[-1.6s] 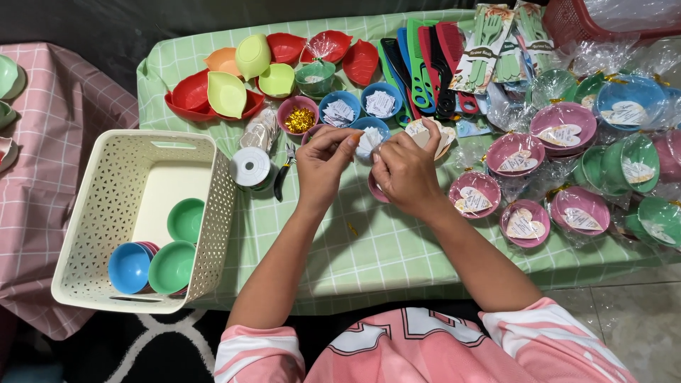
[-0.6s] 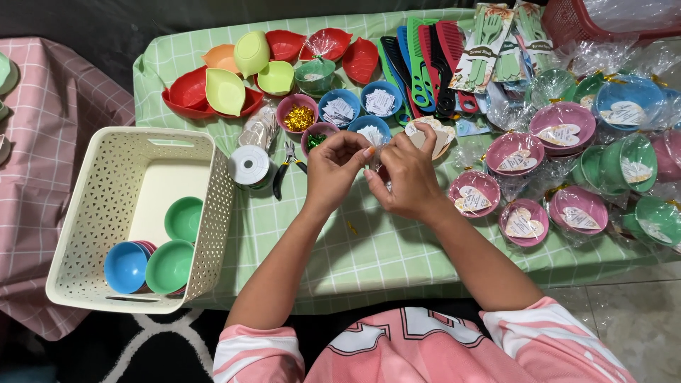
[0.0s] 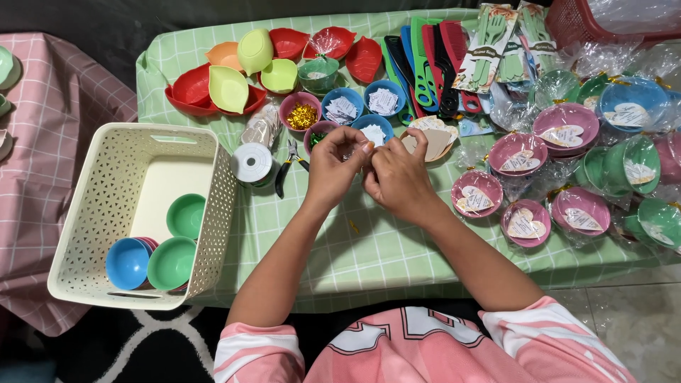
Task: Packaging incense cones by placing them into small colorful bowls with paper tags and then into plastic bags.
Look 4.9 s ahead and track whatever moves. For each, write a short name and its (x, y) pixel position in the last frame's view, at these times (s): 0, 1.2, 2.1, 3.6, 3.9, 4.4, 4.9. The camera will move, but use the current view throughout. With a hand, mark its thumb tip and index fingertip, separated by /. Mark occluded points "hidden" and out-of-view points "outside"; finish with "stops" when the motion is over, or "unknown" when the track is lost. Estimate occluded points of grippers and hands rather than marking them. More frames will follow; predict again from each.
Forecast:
pink bowl with heart tag in clear bag: (378, 179) (387, 169) (326, 145) (377, 176) (374, 179) (364, 201) (364, 191)
gold twist tie: (354, 227) (354, 227) (354, 231) hidden hidden hidden (376, 160)
left hand: (371, 145)/(368, 141) (390, 159)/(403, 147) (321, 114)/(322, 106) (380, 148)/(383, 134) (376, 148)/(378, 134) (378, 183)/(373, 122) (376, 168)/(369, 116)
right hand: (370, 170)/(375, 171) (393, 149)/(379, 125) (347, 231)/(342, 210) (384, 138)/(392, 143) (384, 146)/(389, 136) (377, 186)/(369, 155) (374, 168)/(378, 161)

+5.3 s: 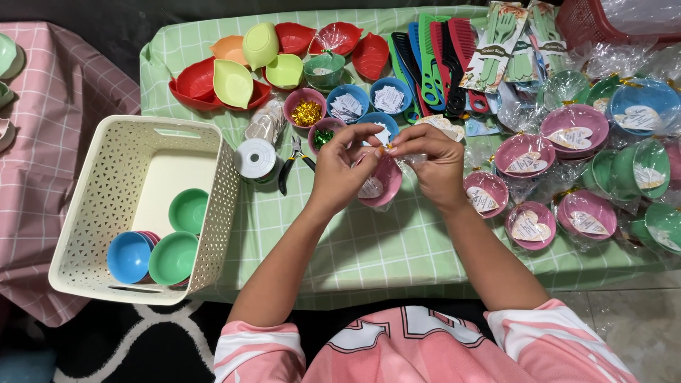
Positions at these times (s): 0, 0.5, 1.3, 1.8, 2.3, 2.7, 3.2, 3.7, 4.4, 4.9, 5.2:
pink bowl with heart tag in clear bag: (378, 181) (386, 175) (399, 170) (393, 170) (385, 174) (388, 175) (388, 178) (387, 178) (388, 174) (391, 182) (388, 180)
left hand: (376, 153)/(379, 127) (387, 151)/(397, 147) (400, 154)/(399, 148) (393, 153)/(395, 144) (385, 148)/(386, 149) (382, 145)/(383, 149) (387, 148)/(387, 143) (389, 149)/(387, 145) (390, 152)/(393, 150) (386, 148)/(393, 151) (381, 143)/(383, 146)
right hand: (388, 153)/(390, 151) (396, 145)/(400, 142) (398, 144)/(401, 138) (393, 140)/(400, 131) (383, 154)/(390, 132) (386, 147)/(389, 130) (390, 142)/(395, 131) (394, 142)/(394, 129) (392, 137)/(391, 137) (403, 133)/(398, 138) (389, 144)/(395, 139)

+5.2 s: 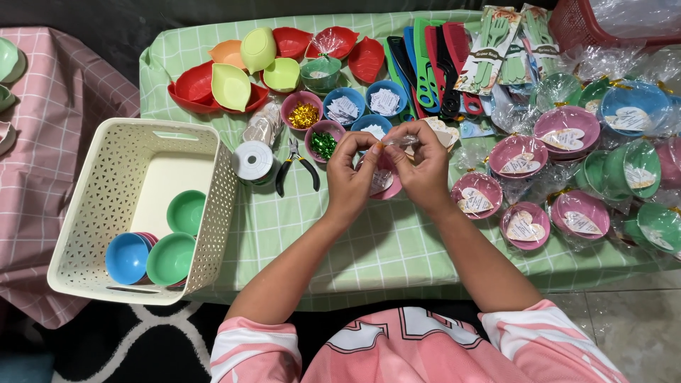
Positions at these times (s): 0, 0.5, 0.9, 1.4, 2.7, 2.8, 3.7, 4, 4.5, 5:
pink bowl with heart tag in clear bag: (384, 179) (386, 177) (388, 178) (388, 178) (392, 178) (390, 180) (387, 190) (386, 194) (384, 197) (447, 188)
left hand: (377, 143)/(380, 146) (378, 146)/(378, 150) (378, 141)/(384, 141) (385, 146)/(385, 143) (381, 144)/(375, 134) (373, 138)/(371, 136) (362, 134)/(367, 139) (386, 149)/(378, 145) (375, 140)/(374, 145) (344, 124)/(351, 139)
right hand: (385, 143)/(391, 138) (394, 141)/(393, 147) (389, 138)/(399, 126) (393, 136)/(401, 109) (383, 151)/(391, 105) (383, 156)/(384, 111) (376, 167)/(383, 111) (381, 170)/(382, 111) (371, 176)/(376, 118) (434, 157)/(458, 127)

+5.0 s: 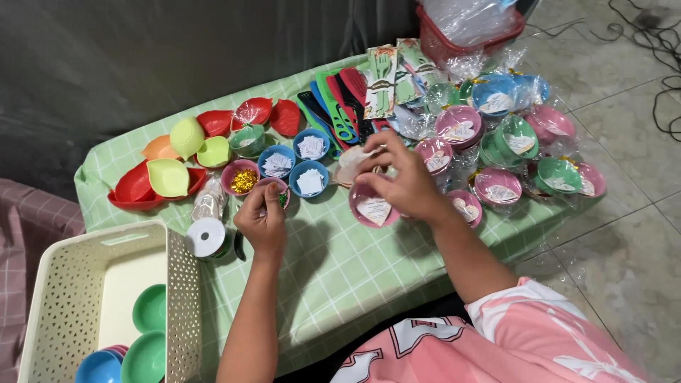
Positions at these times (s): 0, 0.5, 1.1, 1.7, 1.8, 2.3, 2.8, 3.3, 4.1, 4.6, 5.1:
pink bowl with heart tag in clear bag: (375, 203) (557, 163) (470, 202) stops
gold twist tie: hidden (580, 133) (518, 159) (470, 180) stops
clear plastic bag: hidden hidden hidden hidden hidden hidden hidden hidden hidden (413, 205) (313, 195)
left hand: (272, 179)/(284, 189) (319, 197)/(316, 212) (328, 199)/(325, 209) (325, 196)/(321, 209) (325, 196)/(322, 209) (324, 196)/(320, 209) (326, 197)/(319, 212) (326, 197)/(320, 212) (328, 194)/(326, 208) (336, 215)/(329, 188) (307, 183)/(300, 188)
right hand: (355, 182)/(363, 152) (589, 132)/(591, 129) (463, 197)/(469, 178) (502, 12)/(476, 4) (496, 11)/(467, 2) outside/(483, 2) outside/(489, 2) outside/(487, 9) outside (423, 171)/(409, 173) (328, 210)/(313, 185)

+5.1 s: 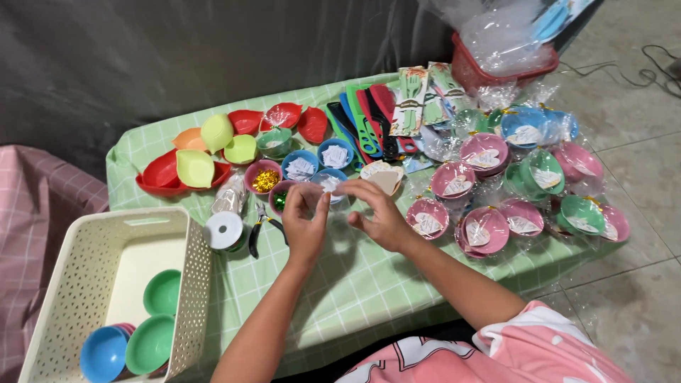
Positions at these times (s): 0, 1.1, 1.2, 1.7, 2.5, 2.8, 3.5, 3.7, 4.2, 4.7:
clear plastic bag: (333, 202) (322, 153) (320, 152) (321, 196) (353, 185) (353, 185) (352, 193) (352, 192) (351, 192) (351, 205)
left hand: (329, 190)/(322, 194) (327, 196)/(301, 165) (325, 197)/(298, 163) (304, 184)/(296, 171) (369, 220)/(339, 196) (340, 199)/(339, 213) (320, 193)/(317, 197) (327, 199)/(326, 201) (333, 200)/(332, 209) (316, 193)/(316, 202)
right hand: (347, 218)/(334, 193) (354, 169)/(352, 166) (354, 174)/(350, 172) (335, 199)/(333, 184) (365, 165)/(371, 165) (368, 159)/(374, 159) (365, 176)/(375, 157) (363, 177)/(372, 167) (379, 158)/(371, 176) (378, 175)/(383, 142)

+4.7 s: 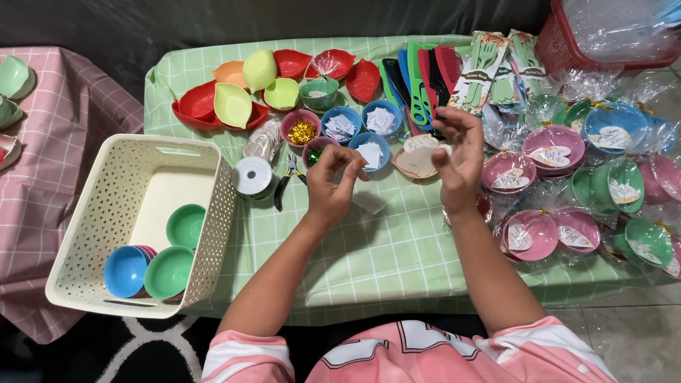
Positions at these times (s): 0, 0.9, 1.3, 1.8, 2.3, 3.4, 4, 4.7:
clear plastic bag: (394, 179) (419, 163) (396, 193) (386, 193) (377, 198) (371, 199) (384, 198) (379, 196)
small green bowl: (186, 226) (186, 226) (190, 223) (223, 172) (344, 182) (351, 155) (378, 160) (362, 146)
left hand: (358, 158)/(356, 167) (167, 195)/(164, 193) (167, 213)/(173, 211) (190, 193)/(202, 125) (358, 166)/(362, 166) (336, 142)/(340, 127) (353, 157)/(364, 148) (349, 162)/(346, 131)
right hand: (435, 152)/(446, 115) (433, 130)/(432, 133) (403, 149)/(399, 155) (396, 153)/(391, 163) (387, 160)/(386, 163) (369, 182)/(368, 181) (391, 160)/(385, 144) (420, 150)/(423, 140)

